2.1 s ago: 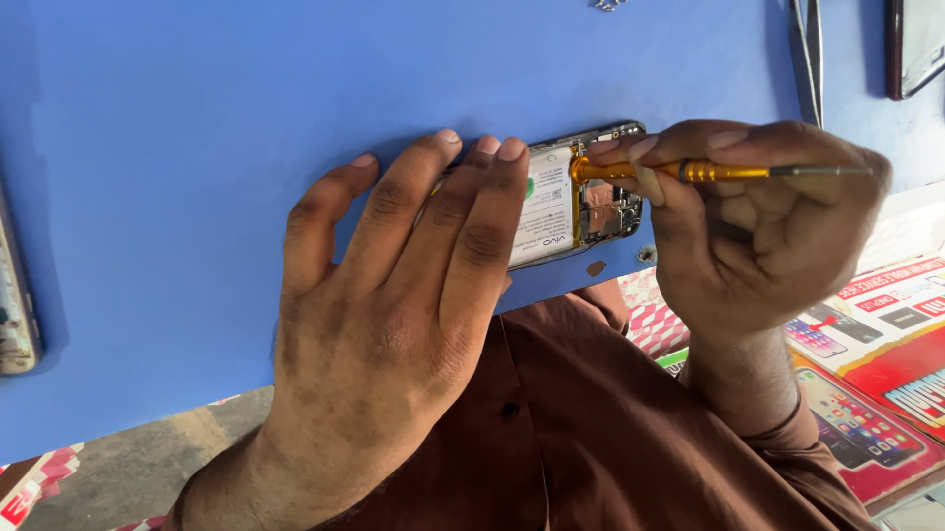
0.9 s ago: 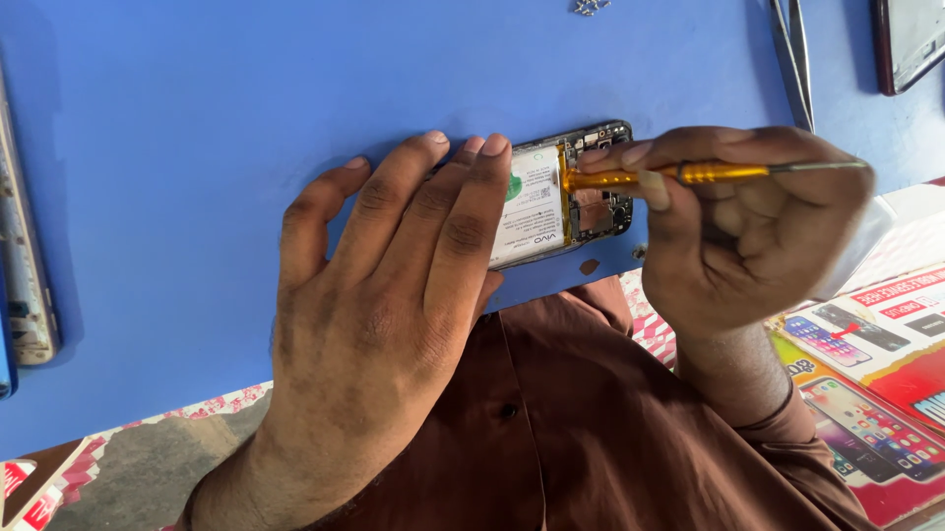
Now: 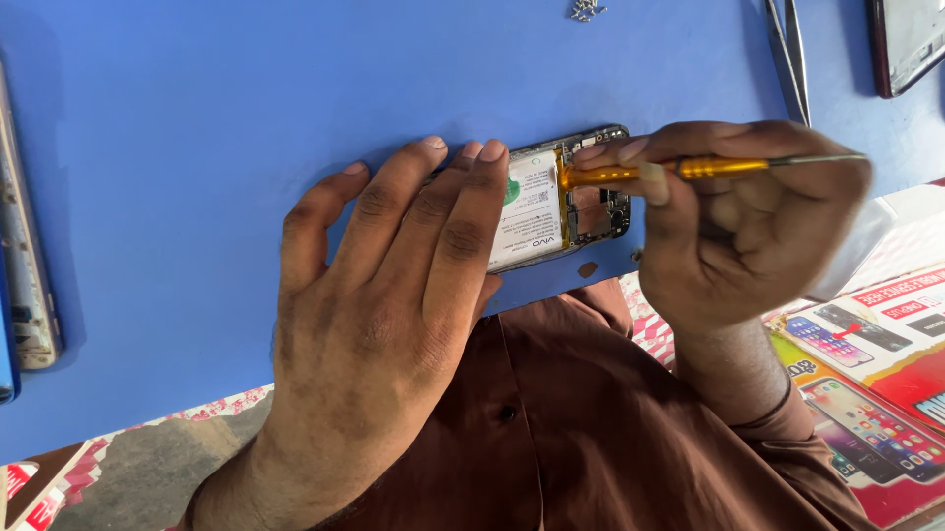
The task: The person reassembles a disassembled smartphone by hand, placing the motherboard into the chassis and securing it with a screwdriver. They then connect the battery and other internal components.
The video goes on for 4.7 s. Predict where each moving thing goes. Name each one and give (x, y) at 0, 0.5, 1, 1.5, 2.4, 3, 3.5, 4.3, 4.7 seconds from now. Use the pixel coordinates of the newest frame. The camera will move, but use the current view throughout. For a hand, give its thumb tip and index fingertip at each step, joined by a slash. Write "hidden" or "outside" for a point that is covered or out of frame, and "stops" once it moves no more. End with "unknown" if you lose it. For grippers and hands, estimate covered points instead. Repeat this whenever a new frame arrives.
orange precision screwdriver: (688, 168) (741, 155) (693, 161) (692, 178) (689, 155) (857, 167) (843, 108) (827, 113) (826, 114)
left hand: (496, 268)/(494, 159) (496, 271)/(495, 159) (496, 269)/(494, 162) (500, 265)/(497, 159) (503, 266)/(501, 157) (504, 272)/(512, 158) (582, 254)/(571, 188) (587, 184)/(552, 187) (585, 181)/(561, 182)
right hand: (668, 160)/(741, 146) (707, 155)/(789, 131) (665, 155)/(738, 144) (671, 167)/(744, 141) (657, 151)/(730, 131) (805, 148)/(870, 132) (813, 102)/(843, 85) (799, 107)/(783, 114) (787, 112)/(782, 108)

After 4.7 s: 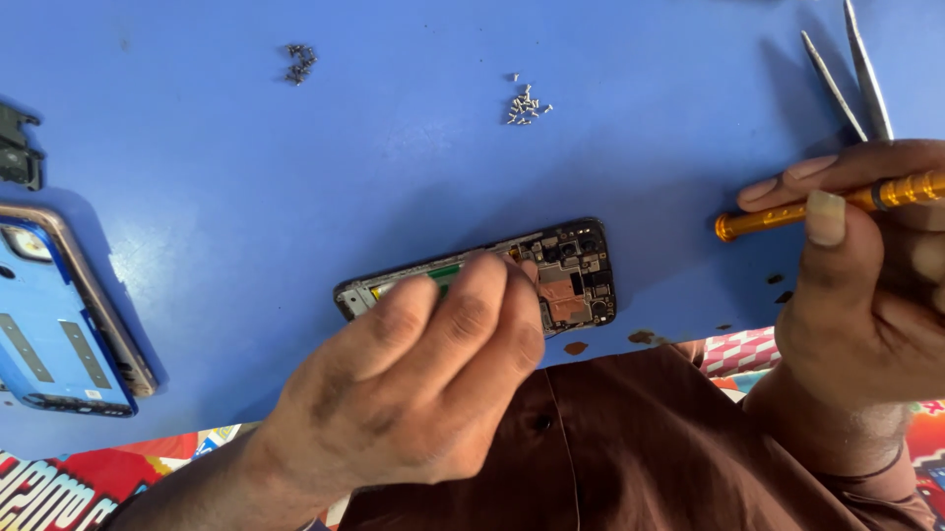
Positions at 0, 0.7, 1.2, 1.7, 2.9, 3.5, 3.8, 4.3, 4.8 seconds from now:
orange precision screwdriver: (868, 196) (885, 202) (893, 220) (702, 219) (673, 251) (673, 256) stops
left hand: (514, 297)/(496, 291) (530, 316)/(500, 310) (533, 330)/(519, 319) (523, 367)/(477, 265) (515, 341)/(464, 264) (512, 337)/(465, 257) (512, 335)/(465, 258) (509, 337)/(466, 262) (509, 341)/(462, 266)
right hand: (812, 190)/(810, 182) (808, 201)/(830, 174) (804, 208)/(849, 170) (696, 231)/(705, 215) (637, 254)/(623, 254) (630, 260)/(608, 269) (635, 259)/(609, 266) (645, 252)/(608, 261) (644, 252)/(606, 263)

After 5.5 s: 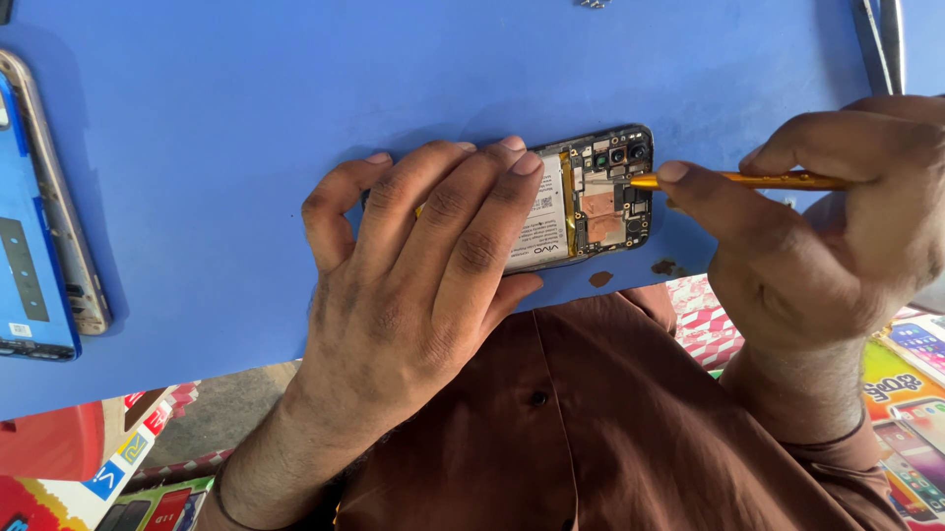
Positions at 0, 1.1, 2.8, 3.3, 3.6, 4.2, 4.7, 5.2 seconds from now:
orange precision screwdriver: (729, 180) (811, 180) outside outside (936, 108) (827, 216) (702, 210) (673, 182)
left hand: (544, 276)/(525, 173) (540, 234)/(538, 204) (557, 262)/(514, 236) (531, 303)/(548, 223) (509, 306)/(505, 202) (501, 300)/(471, 211) (499, 285)/(461, 205) (487, 300)/(455, 211)
right hand: (695, 179)/(668, 179) (768, 173)/(765, 163) outside outside outside (725, 191)/(730, 193) (641, 185)/(677, 183) (632, 190)/(664, 182)

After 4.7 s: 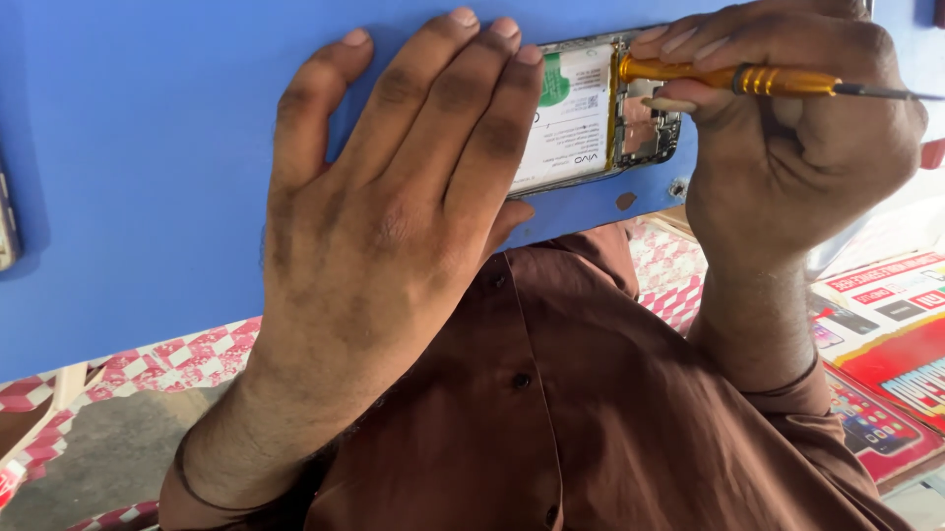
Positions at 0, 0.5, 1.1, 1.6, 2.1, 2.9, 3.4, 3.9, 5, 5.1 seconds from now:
orange precision screwdriver: (756, 80) (730, 53) (725, 67) (731, 54) (751, 45) (746, 51) (740, 38) (712, 35) outside outside
left hand: (518, 202)/(502, 80) (503, 222)/(496, 83) (503, 219)/(497, 81) (488, 185)/(486, 84) (461, 168)/(464, 83) (466, 166)/(468, 81) (463, 164)/(467, 78) (472, 146)/(472, 83) (522, 203)/(518, 29) (514, 205)/(495, 8)
right hand: (696, 55)/(724, 59) (677, 72)/(707, 63) (661, 88)/(686, 68) (644, 75)/(665, 67) (665, 83)/(684, 58) (622, 65)/(661, 65) (626, 66)/(661, 62) (613, 77)/(646, 62) outside outside

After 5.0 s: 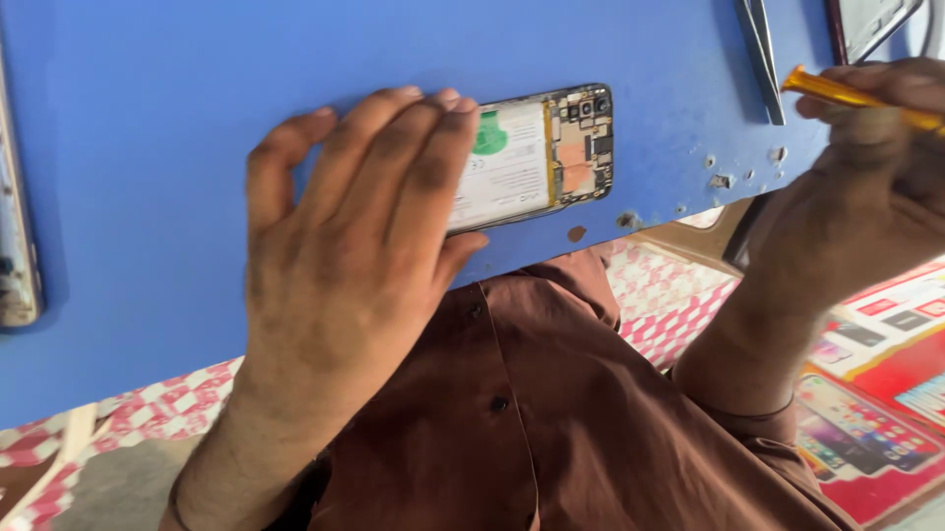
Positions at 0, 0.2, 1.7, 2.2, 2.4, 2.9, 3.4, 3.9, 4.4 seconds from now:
orange precision screwdriver: (886, 106) (900, 64) hidden hidden hidden hidden hidden (821, 18) (821, 18)
black and silver phone speaker module: hidden hidden (394, 248) (398, 237) (409, 226) (383, 210) (364, 193) (334, 191) (347, 178)
left hand: (484, 238)/(461, 97) (478, 239)/(441, 81) (394, 273)/(338, 224) (362, 250)/(337, 221) (351, 239)/(352, 195) (372, 256)/(332, 150) (393, 270)/(300, 142) (364, 247)/(279, 150) (374, 234)/(309, 127)
right hand: (879, 89)/(867, 91) (929, 99)/(865, 92) (787, 197)/(753, 190) (740, 208)/(728, 204) (694, 218)/(717, 163) (694, 192)/(698, 130) (780, 149)/(778, 119) (661, 165)/(702, 149) (596, 217)/(631, 170)

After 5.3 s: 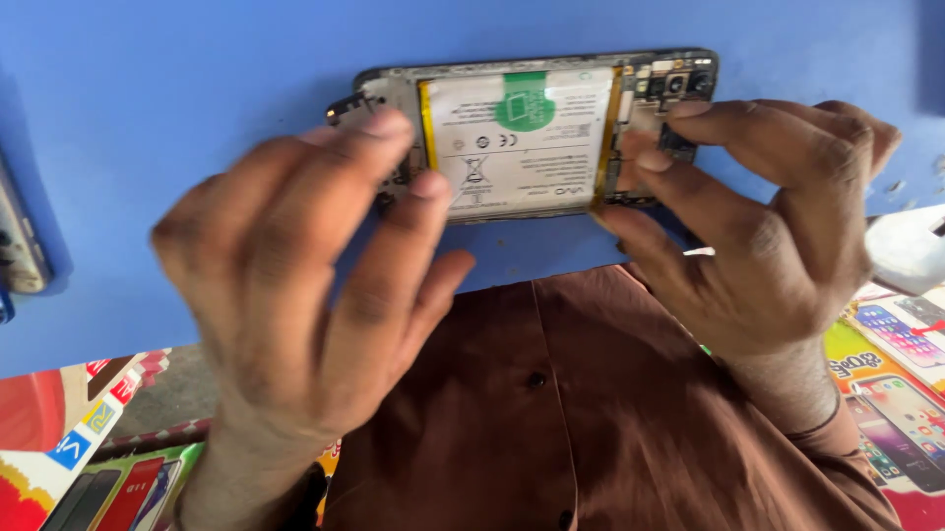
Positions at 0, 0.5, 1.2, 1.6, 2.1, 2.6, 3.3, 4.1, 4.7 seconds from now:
black and silver phone speaker module: (359, 121) (370, 150) stops
left hand: (471, 253)/(422, 181) (534, 276)/(529, 284) (558, 238)/(555, 230) (553, 240)/(553, 232) (562, 234)/(553, 226) (560, 234)/(553, 229) (576, 234)/(567, 245) (579, 219)/(576, 216) (608, 224)/(576, 199)
right hand: (586, 230)/(648, 158) (670, 199)/(722, 167) (763, 188)/(777, 166) (691, 195)/(662, 220) (612, 235)/(625, 224) (622, 221)/(619, 214) (741, 247)/(763, 236) (789, 178)/(804, 161) (622, 247)/(644, 231)

